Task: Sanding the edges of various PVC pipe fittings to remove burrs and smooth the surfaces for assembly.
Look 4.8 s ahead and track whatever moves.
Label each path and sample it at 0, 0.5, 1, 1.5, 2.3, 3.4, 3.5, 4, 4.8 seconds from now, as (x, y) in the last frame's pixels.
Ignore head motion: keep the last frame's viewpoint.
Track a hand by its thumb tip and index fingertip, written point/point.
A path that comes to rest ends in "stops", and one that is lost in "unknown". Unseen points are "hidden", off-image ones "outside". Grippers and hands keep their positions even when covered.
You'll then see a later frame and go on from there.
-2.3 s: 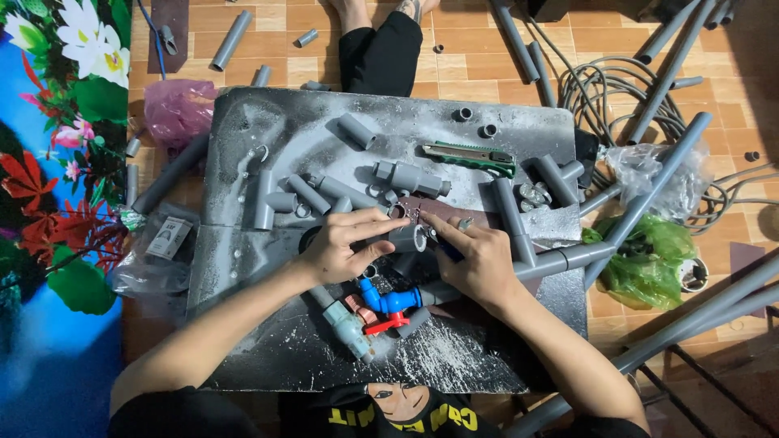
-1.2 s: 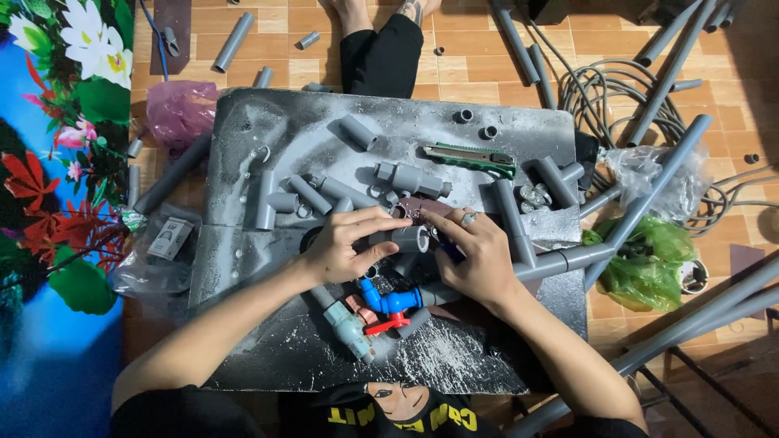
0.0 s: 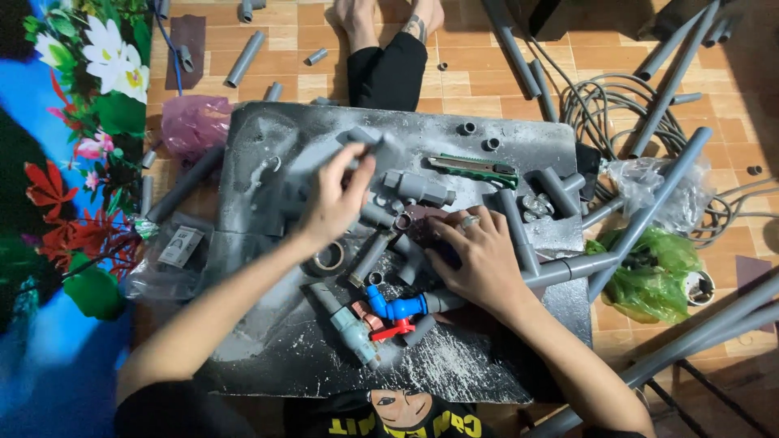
gray PVC reducer fitting: (375, 153) outside outside outside (392, 15) (362, 175) (359, 174) (370, 188) (376, 195)
blue-handled cutting pliers: (443, 251) (453, 253) (463, 255) stops
left hand: (373, 158)/(383, 153) (420, 3)/outside outside/(376, 3) outside (402, 28)/outside (357, 186)/(366, 153) (353, 186)/(363, 153) (364, 198)/(369, 167) (367, 202)/(377, 177)
right hand: (433, 252)/(432, 225) (401, 212)/(386, 204) (345, 259)/(315, 241) (329, 260)/(304, 283) (363, 176)/(318, 181) (445, 214)/(437, 214) (456, 217)/(452, 223) (469, 224)/(469, 219) (534, 176)/(527, 171)

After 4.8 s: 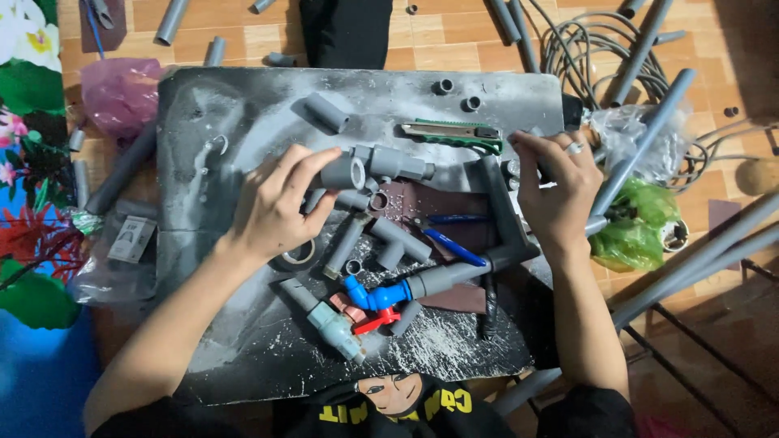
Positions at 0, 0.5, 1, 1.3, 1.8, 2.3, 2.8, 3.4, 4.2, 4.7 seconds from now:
gray PVC reducer fitting: (342, 173) (373, 304) (373, 297) (369, 275) (349, 245) (353, 266) (357, 268) (349, 252) (361, 233) (364, 227)
folded maroon sandpaper piece: (458, 298) (455, 302) (452, 306) (450, 309) (409, 227) (395, 234) (405, 240) (406, 237) (392, 241) (394, 234)
left hand: (333, 181)/(342, 152) (355, 278)/(372, 285) (360, 285)/(376, 281) (368, 264)/(385, 262) (368, 233)/(387, 206) (374, 244)/(386, 239) (392, 245)/(394, 238) (384, 233)/(384, 236) (354, 226)/(354, 215) (373, 234)/(378, 204)
right hand: (521, 140)/(513, 134) (465, 308)/(477, 308) (456, 313)/(445, 289) (462, 325)/(457, 294) (419, 232)/(417, 230) (397, 239)/(399, 238) (407, 248)/(405, 222) (394, 245)/(389, 218) (409, 238)/(402, 239) (411, 244)/(401, 237)

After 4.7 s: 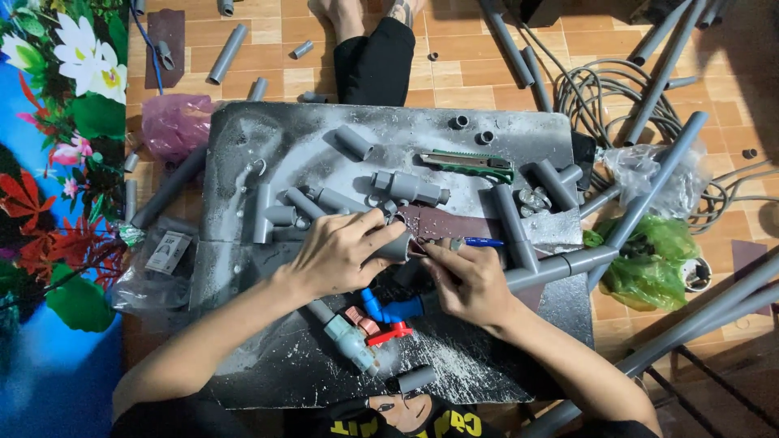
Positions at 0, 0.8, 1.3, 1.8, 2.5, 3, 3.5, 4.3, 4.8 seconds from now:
gray PVC reducer fitting: (391, 245) (386, 237) (395, 240) (393, 239) (385, 227) (388, 232) (391, 238) stops
folded maroon sandpaper piece: (419, 251) (420, 244) (429, 240) (427, 247) (443, 225) (424, 239) stops
left hand: (398, 252)/(404, 224) (401, 251)/(402, 222) (404, 247)/(407, 220) (401, 243)/(406, 220) (401, 233)/(396, 208) (402, 237)/(402, 213) (409, 245)/(403, 222) (409, 245)/(402, 222) (407, 253)/(400, 231)
right hand: (434, 260)/(425, 254) (424, 251)/(420, 235) (434, 251)/(424, 239) (432, 256)/(418, 243) (444, 237)/(433, 219) (426, 254)/(415, 235) (422, 255)/(414, 232) (427, 254)/(413, 220) (434, 252)/(410, 224)

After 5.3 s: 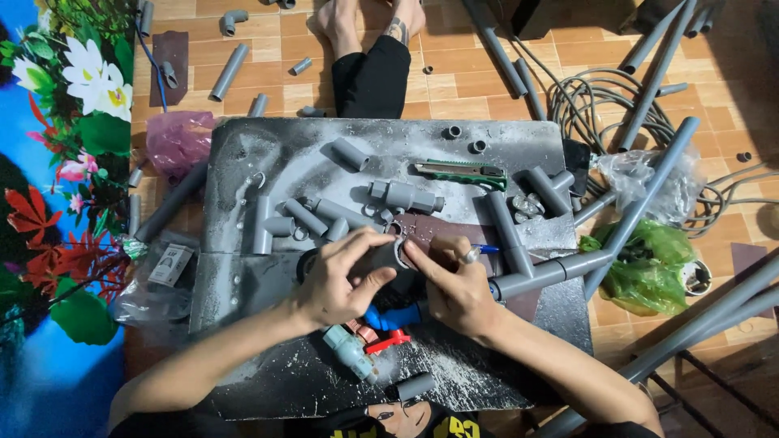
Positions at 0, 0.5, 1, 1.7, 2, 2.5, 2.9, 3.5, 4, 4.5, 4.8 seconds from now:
gray PVC reducer fitting: (383, 254) (380, 253) (362, 229) (383, 252) (387, 254) (385, 255) (383, 248) (390, 259) (391, 256) (384, 248) (387, 251)
folded maroon sandpaper piece: (417, 248) (417, 250) (440, 247) (422, 241) (423, 242) (425, 248) (420, 254) (428, 241) (428, 238) (451, 230) (428, 245)
left hand: (401, 260)/(403, 241) (394, 258)/(401, 238) (367, 234)/(377, 211) (396, 260)/(398, 232) (399, 263)/(400, 239) (401, 264)/(399, 238) (396, 255)/(398, 233) (402, 269)/(401, 238) (401, 262)/(405, 242) (396, 256)/(398, 227) (401, 261)/(398, 231)
right hand: (435, 261)/(407, 242) (433, 260)/(405, 246) (447, 260)/(433, 240) (417, 262)/(405, 236) (424, 264)/(410, 240) (424, 269)/(410, 245) (422, 276)/(407, 254) (428, 265)/(416, 240) (425, 257)/(410, 241) (445, 249)/(438, 233) (426, 258)/(410, 249)

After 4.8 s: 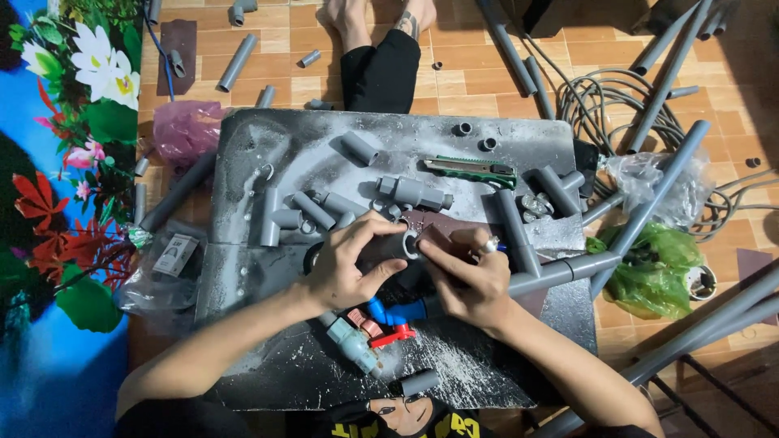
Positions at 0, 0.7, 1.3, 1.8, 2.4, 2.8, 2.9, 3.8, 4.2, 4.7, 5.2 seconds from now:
gray PVC reducer fitting: (394, 246) (395, 245) (396, 244) (385, 231) (389, 237) (390, 237) (390, 236) (399, 245) (396, 238) (401, 244) (406, 260)
folded maroon sandpaper piece: (436, 241) (434, 238) (432, 236) (444, 229) (434, 230) (437, 229) (438, 228) (480, 208) (471, 218) (467, 221) (463, 238)
left hand: (408, 256)/(406, 226) (408, 252)/(405, 227) (410, 250)/(402, 228) (400, 238)/(392, 213) (403, 242)/(395, 219) (404, 244)/(397, 219) (404, 244)/(399, 219) (408, 253)/(406, 229) (406, 247)/(402, 221) (408, 251)/(407, 224) (412, 269)/(412, 246)
right hand: (433, 255)/(418, 245) (432, 255)/(419, 242) (431, 256)/(417, 237) (438, 245)/(426, 227) (430, 252)/(420, 229) (428, 251)/(420, 226) (429, 252)/(419, 226) (459, 221)/(473, 198) (440, 244)/(446, 242) (439, 247)/(440, 239) (425, 261)/(430, 252)

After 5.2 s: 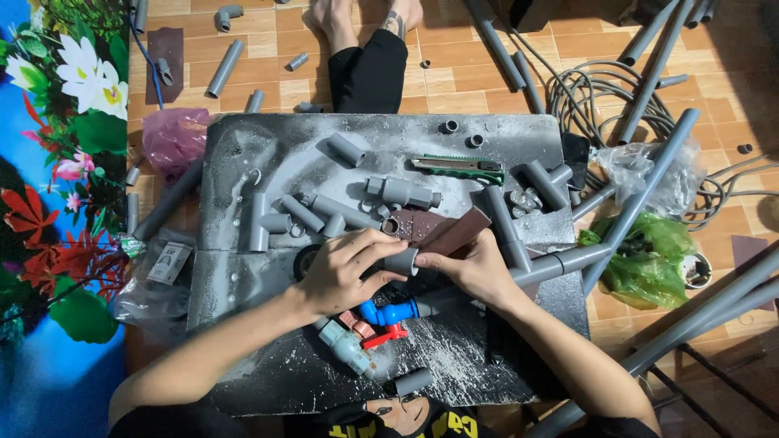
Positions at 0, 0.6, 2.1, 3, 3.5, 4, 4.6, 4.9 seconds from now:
gray PVC reducer fitting: (398, 260) (395, 270) (396, 278) (389, 260) (389, 273) (389, 282) (396, 260) (392, 269)
folded maroon sandpaper piece: (454, 236) (437, 262) (447, 268) (443, 234) (429, 270) (433, 317) (445, 238) (435, 271)
left hand: (404, 269)/(404, 246) (400, 276)/(403, 253) (398, 286)/(407, 262) (398, 264)/(395, 245) (395, 281)/(400, 258) (394, 282)/(407, 272) (399, 267)/(401, 244) (397, 283)/(402, 252)
right hand: (417, 261)/(422, 251) (410, 266)/(422, 271) (416, 273)/(421, 272) (407, 259)/(416, 252) (410, 266)/(410, 266) (409, 283)/(406, 283) (408, 266)/(416, 245) (414, 269)/(409, 263)

